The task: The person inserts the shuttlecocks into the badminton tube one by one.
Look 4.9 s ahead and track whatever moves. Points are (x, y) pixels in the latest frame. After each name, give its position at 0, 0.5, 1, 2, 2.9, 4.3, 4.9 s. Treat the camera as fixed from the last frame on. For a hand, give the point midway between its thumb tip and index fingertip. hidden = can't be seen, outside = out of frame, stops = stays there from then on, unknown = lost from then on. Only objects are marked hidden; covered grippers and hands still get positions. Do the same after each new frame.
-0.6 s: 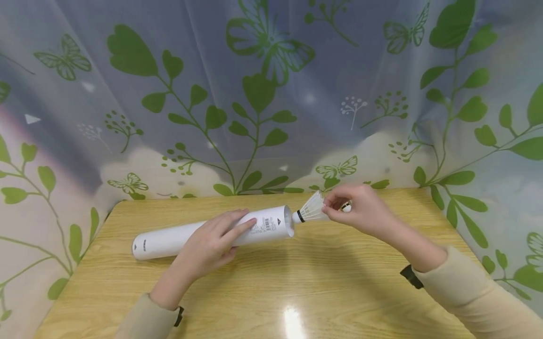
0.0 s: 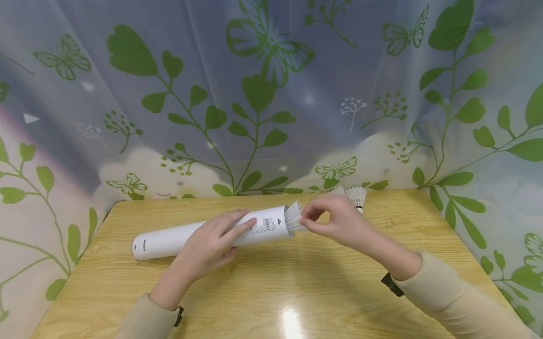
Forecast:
right hand: (301, 220) (288, 223) (285, 225) (315, 210) (359, 189) (359, 190) (364, 193)

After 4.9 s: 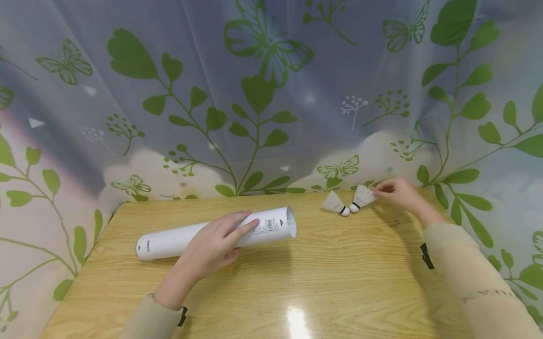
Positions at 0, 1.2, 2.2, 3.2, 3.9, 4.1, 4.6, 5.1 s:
white feather shuttlecock: (362, 198) (337, 188) (295, 214) (289, 219) hidden hidden hidden hidden
right hand: (367, 192) (343, 186) (303, 216) (290, 226) (287, 225) (287, 226) (297, 217) (319, 199)

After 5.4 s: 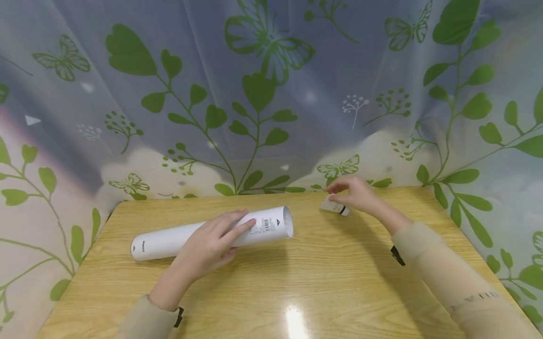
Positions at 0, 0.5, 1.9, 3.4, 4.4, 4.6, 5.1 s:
white feather shuttlecock: (333, 205) (335, 205) (343, 210) (307, 198) (289, 215) (288, 216) hidden
right hand: (325, 194) (325, 194) (339, 197) (318, 199) (292, 226) (290, 227) (285, 227)

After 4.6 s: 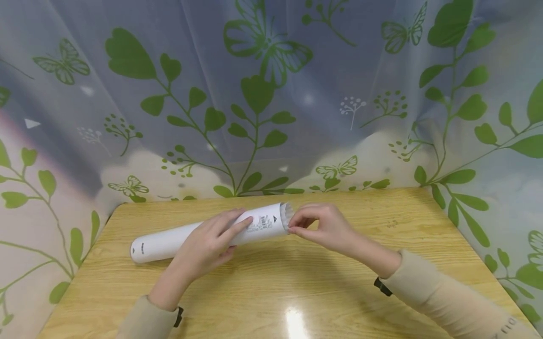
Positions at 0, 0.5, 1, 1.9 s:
right hand: (289, 227) (284, 228) (285, 228) (302, 224)

